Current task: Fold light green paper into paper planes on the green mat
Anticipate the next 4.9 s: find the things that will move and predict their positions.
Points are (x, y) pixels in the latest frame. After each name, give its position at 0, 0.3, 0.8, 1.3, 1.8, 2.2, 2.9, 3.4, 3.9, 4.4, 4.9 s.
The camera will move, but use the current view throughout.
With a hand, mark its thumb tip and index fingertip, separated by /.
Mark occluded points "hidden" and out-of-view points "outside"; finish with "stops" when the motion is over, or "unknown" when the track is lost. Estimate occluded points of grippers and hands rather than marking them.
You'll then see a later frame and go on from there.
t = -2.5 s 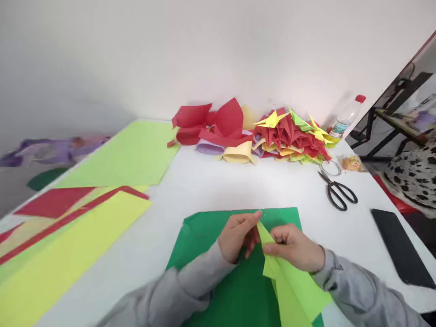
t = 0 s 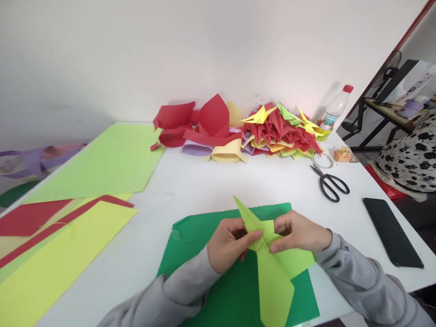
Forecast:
light green paper plane: (273, 257) (276, 259) (269, 252) (264, 238) (255, 251) (250, 255) (247, 259) (246, 259) (251, 250) (254, 250) (250, 258)
left hand: (267, 233)/(266, 236) (273, 237)/(270, 238) (271, 242)/(269, 238) (261, 224)/(257, 223) (258, 212)/(248, 232) (240, 218)/(236, 220) (237, 220)/(236, 214) (241, 218)/(239, 199) stops
right hand: (268, 256)/(280, 247) (265, 257)/(268, 260) (267, 267)/(269, 261) (268, 223)/(270, 223) (248, 251)/(249, 234) (244, 260)/(242, 234) (242, 268)/(239, 240) (239, 281)/(239, 243) (241, 308)/(246, 261) outside/(260, 296) (243, 246)/(244, 235)

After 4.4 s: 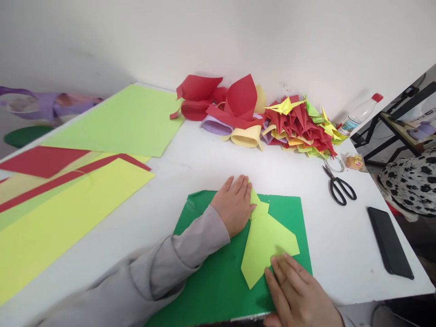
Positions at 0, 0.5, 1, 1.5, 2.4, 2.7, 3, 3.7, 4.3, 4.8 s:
light green paper plane: (263, 234) (258, 240) (256, 240) (255, 241) (259, 237) (260, 239) (259, 239) (260, 235) (269, 211) (290, 221)
left hand: (254, 202)/(252, 184) (255, 204)/(252, 184) (255, 204)/(252, 184) (254, 205)/(253, 186) (252, 213)/(254, 202) (251, 209)/(253, 201) (249, 202)/(251, 199) (247, 205)/(255, 192) (249, 196)/(244, 187) (267, 221)/(267, 225)
right hand: (259, 323)/(265, 276) (255, 228)/(255, 218) (250, 227)/(253, 226) (251, 226)/(251, 220) (249, 214)/(254, 218) (250, 216)/(253, 220) (252, 218)/(256, 224) (258, 219)/(250, 217) (275, 212)/(275, 194) (317, 239)/(303, 233)

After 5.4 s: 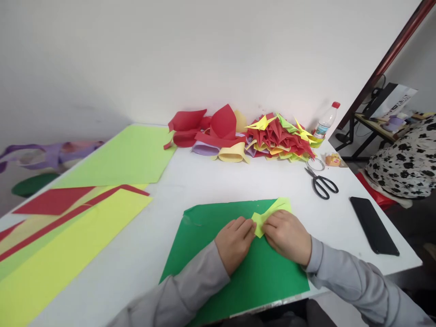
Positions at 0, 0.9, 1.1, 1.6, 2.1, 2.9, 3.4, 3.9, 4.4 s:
left hand: (254, 231)/(256, 230) (255, 227)/(252, 236) (256, 226)/(252, 237) (253, 225)/(253, 232) (248, 224)/(247, 230) (244, 219)/(247, 225) (248, 219)/(250, 226) (245, 217)/(240, 227) (240, 210)/(236, 218)
right hand: (264, 231)/(266, 236) (280, 221)/(279, 226) (271, 220)/(271, 222) (260, 229)/(261, 226) (261, 225)/(268, 219) (259, 224)/(274, 215) (258, 226)/(272, 216) (259, 225)/(268, 220) (260, 224)/(269, 219)

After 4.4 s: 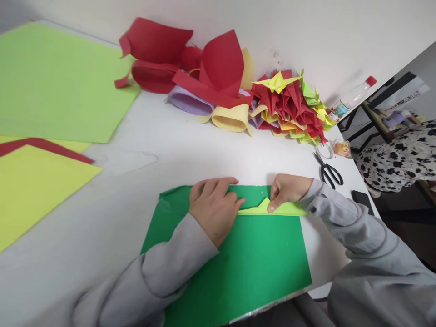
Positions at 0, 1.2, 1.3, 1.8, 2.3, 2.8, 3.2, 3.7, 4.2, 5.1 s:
left hand: (242, 196)/(235, 204) (266, 231)/(265, 213) (266, 230)/(264, 213) (267, 230)/(265, 213) (265, 230)/(268, 210) (268, 232)/(276, 213) (268, 231)/(275, 212) (269, 230)/(276, 213) (269, 230)/(276, 213) (269, 236)/(264, 214)
right hand: (266, 216)/(275, 208) (267, 215)/(280, 206) (268, 216)/(279, 207) (272, 211)/(276, 207) (276, 214)/(278, 207) (293, 214)/(297, 205) (294, 208)/(296, 197) (279, 225)/(275, 211) (305, 225)/(300, 219) (275, 218)/(265, 211)

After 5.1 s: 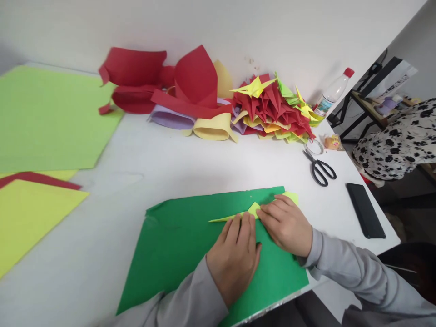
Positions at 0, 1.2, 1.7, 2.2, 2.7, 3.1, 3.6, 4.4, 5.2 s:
light green paper plane: (257, 211) (255, 211) (254, 210) (246, 219) (242, 249) (250, 265) (263, 254) (268, 247) (264, 251)
left hand: (258, 240)/(254, 218) (214, 220)/(222, 220) (221, 215)/(221, 225) (238, 225)/(233, 215) (238, 220)/(234, 226) (232, 210)/(227, 223) (226, 205)/(229, 200) (222, 198)/(229, 194) (226, 205)/(232, 206)
right hand: (262, 221)/(254, 215) (253, 222)/(258, 231) (249, 217)/(257, 224) (255, 219)/(254, 231) (237, 240)/(258, 251) (238, 238)/(246, 255) (245, 227)/(244, 252) (249, 219)/(255, 242) (245, 224)/(249, 245)

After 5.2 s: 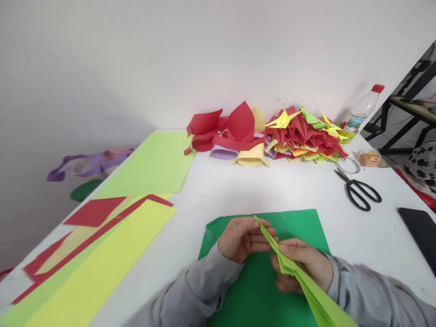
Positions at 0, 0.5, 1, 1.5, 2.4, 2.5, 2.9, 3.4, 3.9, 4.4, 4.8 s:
light green paper plane: (300, 276) (301, 277) (289, 282) (288, 284) (276, 275) stops
left hand: (263, 225)/(268, 226) (261, 219)/(264, 224) (272, 230)/(271, 233) (270, 226)/(270, 227) (263, 218)/(261, 221) (263, 219)/(262, 221) (266, 218)/(264, 225) (264, 216)/(258, 226) (266, 216)/(268, 224) (268, 218)/(262, 227) (268, 216)/(269, 229)
right hand: (280, 245)/(285, 267) (281, 245)/(286, 267) (270, 259)/(288, 271) (279, 261)/(295, 273) (274, 265)/(288, 279) stops

